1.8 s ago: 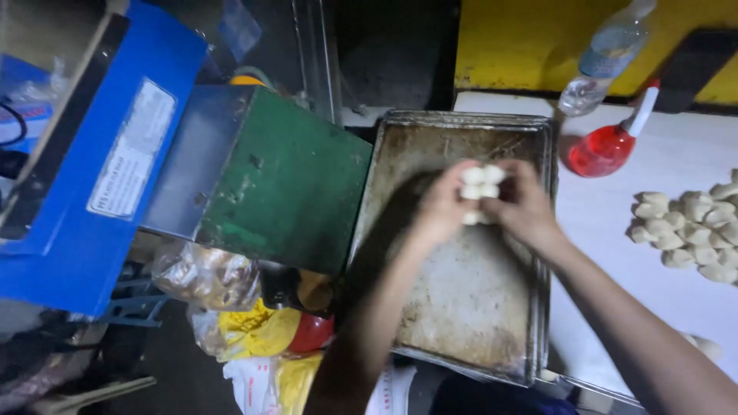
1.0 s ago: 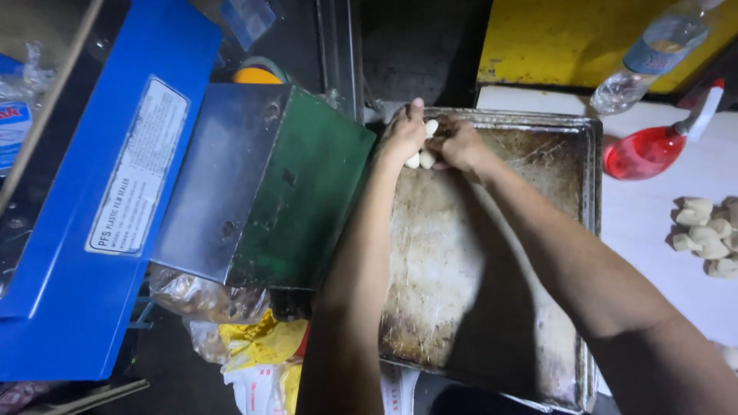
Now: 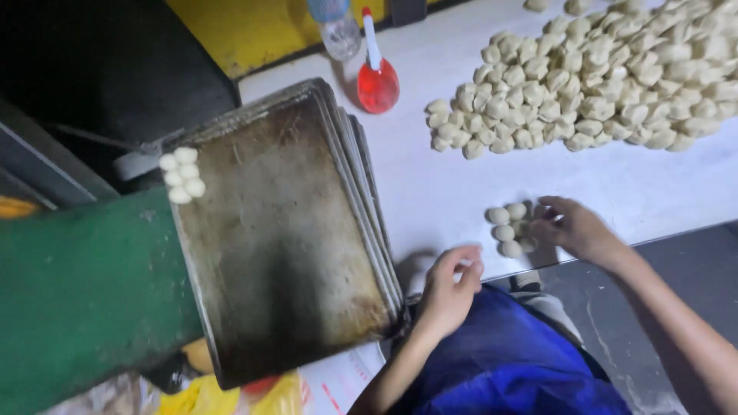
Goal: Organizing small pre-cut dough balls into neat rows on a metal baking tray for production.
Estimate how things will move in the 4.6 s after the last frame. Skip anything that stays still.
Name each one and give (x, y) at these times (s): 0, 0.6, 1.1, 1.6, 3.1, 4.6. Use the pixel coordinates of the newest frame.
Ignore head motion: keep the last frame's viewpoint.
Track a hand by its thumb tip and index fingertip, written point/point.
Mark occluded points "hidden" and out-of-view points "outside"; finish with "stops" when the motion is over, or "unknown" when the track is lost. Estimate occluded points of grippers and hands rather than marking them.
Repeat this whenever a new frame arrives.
cluster of six dough balls: (512, 229) (504, 216) (247, 231) (211, 208) (209, 214) (209, 214)
left hand: (478, 264)/(480, 250) (507, 222)/(500, 205) (236, 233)/(225, 212) (202, 205)/(191, 184) (455, 132)/(448, 135) (475, 191)/(469, 190)
right hand: (532, 228)/(534, 212) (507, 227)/(507, 198) (245, 234)/(242, 205) (200, 209)/(201, 194) (498, 170)/(495, 160) (500, 194)/(497, 188)

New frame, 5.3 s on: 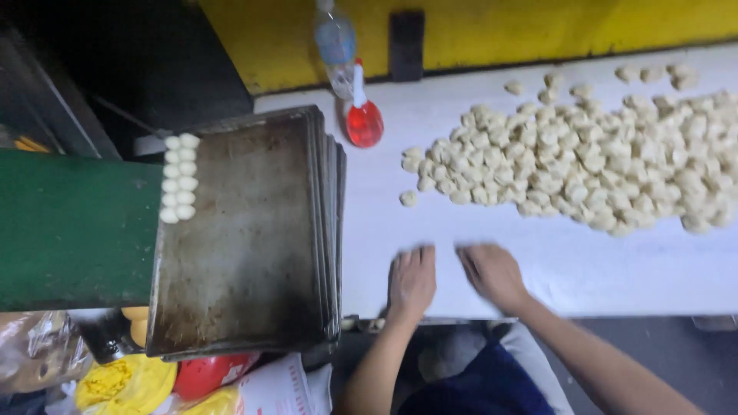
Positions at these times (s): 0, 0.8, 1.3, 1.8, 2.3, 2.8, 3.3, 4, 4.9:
cluster of round dough balls: hidden hidden hidden hidden hidden hidden hidden (451, 268) (451, 229)
left hand: (433, 259)/(431, 251) (408, 272)/(415, 252) (423, 269)/(423, 260) (432, 258)/(430, 251) (435, 250)/(430, 239) (427, 249)/(425, 244) (435, 244)/(434, 240) (440, 275)/(442, 252) (458, 240)/(456, 219)
right hand: (462, 257)/(467, 258) (478, 258)/(485, 264) (478, 270)/(476, 265) (472, 264)/(470, 255) (471, 257)/(471, 252) (476, 260)/(478, 253) (471, 249)/(472, 245) (462, 278)/(461, 260) (459, 178)/(456, 162)

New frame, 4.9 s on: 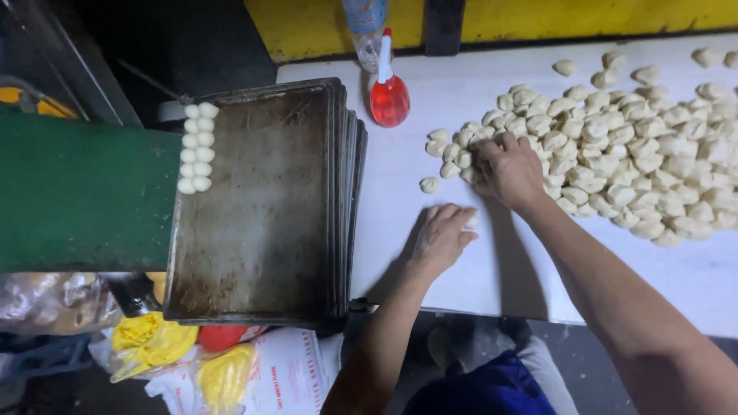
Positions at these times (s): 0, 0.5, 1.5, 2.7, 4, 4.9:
left hand: (475, 234)/(475, 211) (428, 197)/(427, 199) (426, 219)/(421, 214) (407, 270)/(415, 254) (434, 219)/(427, 214) (433, 220)/(428, 217)
right hand: (483, 168)/(482, 150) (513, 253)/(517, 244) (492, 228)/(499, 222) (514, 277)/(515, 268) (503, 231)/(507, 224) (501, 238)/(504, 227)

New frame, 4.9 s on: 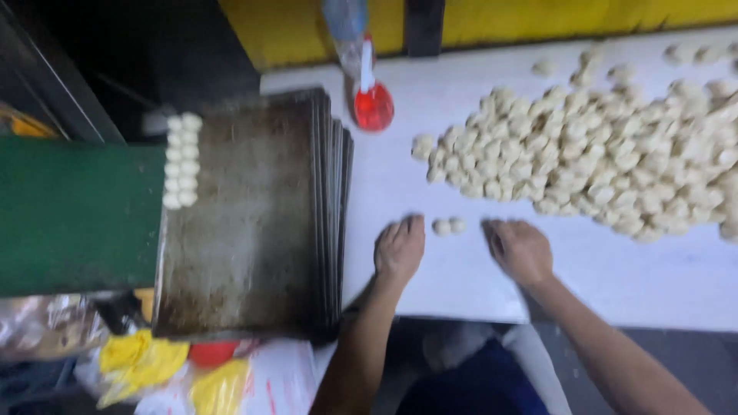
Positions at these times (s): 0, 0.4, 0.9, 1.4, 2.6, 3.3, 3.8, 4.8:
left hand: (423, 223)/(419, 220) (406, 275)/(404, 252) (443, 255)/(442, 240) (445, 254)/(446, 238) (399, 266)/(388, 276) (419, 229)/(417, 221) (408, 225)/(405, 217) (403, 247)/(397, 238)
right hand: (491, 237)/(494, 227) (516, 282)/(519, 261) (458, 252)/(460, 237) (538, 192)/(548, 176) (507, 253)/(516, 248) (500, 226)/(504, 220) (496, 229)/(498, 222) (497, 253)/(501, 245)

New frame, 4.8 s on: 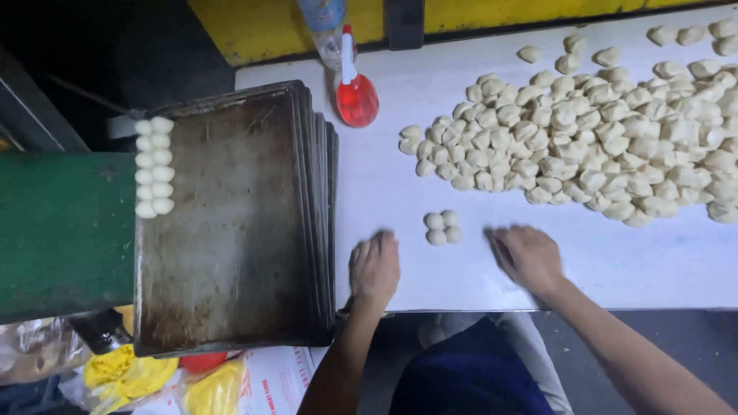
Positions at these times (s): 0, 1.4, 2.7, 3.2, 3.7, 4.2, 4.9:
cluster of round dough balls: (443, 227) (443, 227) (446, 241) (447, 236) (443, 230) (232, 164) (183, 138)
left hand: (397, 241)/(390, 233) (403, 247)/(397, 240) (443, 271)/(438, 252) (432, 256)/(415, 233) (444, 245)/(439, 225) (208, 160)/(212, 142) (138, 121)/(148, 108)
right hand: (493, 242)/(496, 234) (502, 252)/(505, 242) (458, 266)/(460, 249) (464, 246)/(474, 227) (446, 246)/(449, 212) (224, 172)/(234, 140) (182, 133)/(196, 114)

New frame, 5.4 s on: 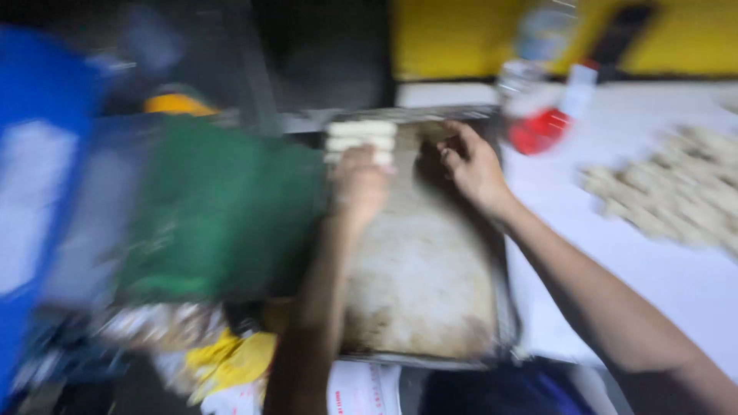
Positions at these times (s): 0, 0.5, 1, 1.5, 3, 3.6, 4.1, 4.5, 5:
small dough piece: hidden hidden (697, 152) (614, 307) hidden hidden hidden hidden hidden
left hand: (385, 168)/(375, 151) (630, 352)/(634, 338) (596, 298)/(591, 293) (594, 296)/(584, 278) (588, 296)/(582, 283) (602, 271)/(597, 255) (595, 281)/(595, 269) (616, 290)/(608, 277) (618, 291)/(610, 279)
right hand: (445, 153)/(443, 127) (635, 223)/(634, 215) (711, 142)/(674, 147) (611, 318)/(612, 298) (668, 307)/(671, 307) (655, 279)/(659, 272) (664, 290)/(665, 283) (659, 302)/(660, 293) (663, 307)/(663, 300)

